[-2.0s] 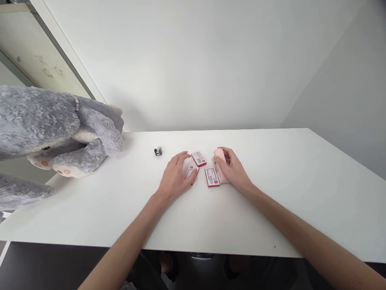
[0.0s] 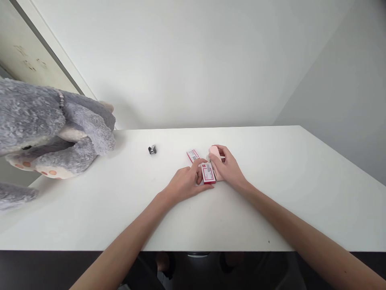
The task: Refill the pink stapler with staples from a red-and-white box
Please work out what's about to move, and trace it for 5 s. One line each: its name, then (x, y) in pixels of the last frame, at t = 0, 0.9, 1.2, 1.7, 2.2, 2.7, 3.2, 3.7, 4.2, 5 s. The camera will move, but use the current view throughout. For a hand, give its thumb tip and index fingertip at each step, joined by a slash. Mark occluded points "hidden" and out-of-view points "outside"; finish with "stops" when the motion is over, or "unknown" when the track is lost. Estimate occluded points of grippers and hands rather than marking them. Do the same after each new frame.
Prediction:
red-and-white staple box: (194, 155) (195, 157) (198, 158) (194, 160) (203, 163) (208, 171) (208, 171) (208, 171) (208, 171) (211, 168)
small black binder clip: (152, 150) (152, 150) (152, 150) (152, 150) (152, 150) (152, 150) (157, 150) (191, 156) (205, 159) (204, 159)
left hand: (213, 187)/(208, 166) (188, 163)/(194, 154) (188, 168)/(197, 156) (197, 167)/(193, 155) (204, 172)/(196, 156) (186, 159)/(181, 147) (171, 160)/(161, 149) (186, 167)/(194, 153) (192, 172)/(200, 155) (170, 161)/(166, 151)
right hand: (210, 154)/(212, 148) (213, 151)/(214, 151) (214, 150)/(215, 151) (214, 150)/(214, 151) (214, 150)/(214, 152) (214, 150)/(214, 152) (214, 150)/(214, 152) (213, 150)/(214, 152) (214, 150)/(214, 152) (190, 177)/(181, 174)

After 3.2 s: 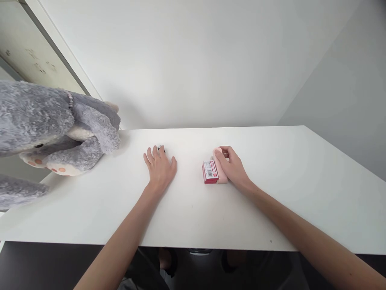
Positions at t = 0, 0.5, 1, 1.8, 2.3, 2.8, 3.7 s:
pink stapler: (220, 167) (220, 167) (220, 167) (218, 156) (223, 165) (251, 159) (291, 156)
red-and-white staple box: (210, 170) (210, 170) (210, 170) (214, 167) (216, 165) (237, 164) (283, 163)
small black binder clip: (160, 149) (194, 155) (208, 158) (206, 158) (206, 159) (236, 153) (270, 153)
left hand: (173, 158)/(164, 147) (189, 166)/(196, 152) (194, 171)/(203, 154) (173, 160)/(169, 150) (179, 160)/(174, 152) (179, 160)/(175, 152) (183, 162)/(182, 156)
right hand: (216, 149)/(217, 151) (216, 149)/(216, 151) (216, 149)/(216, 151) (193, 176)/(184, 172) (191, 192)/(189, 181) (232, 175)/(225, 165) (246, 173)/(235, 165)

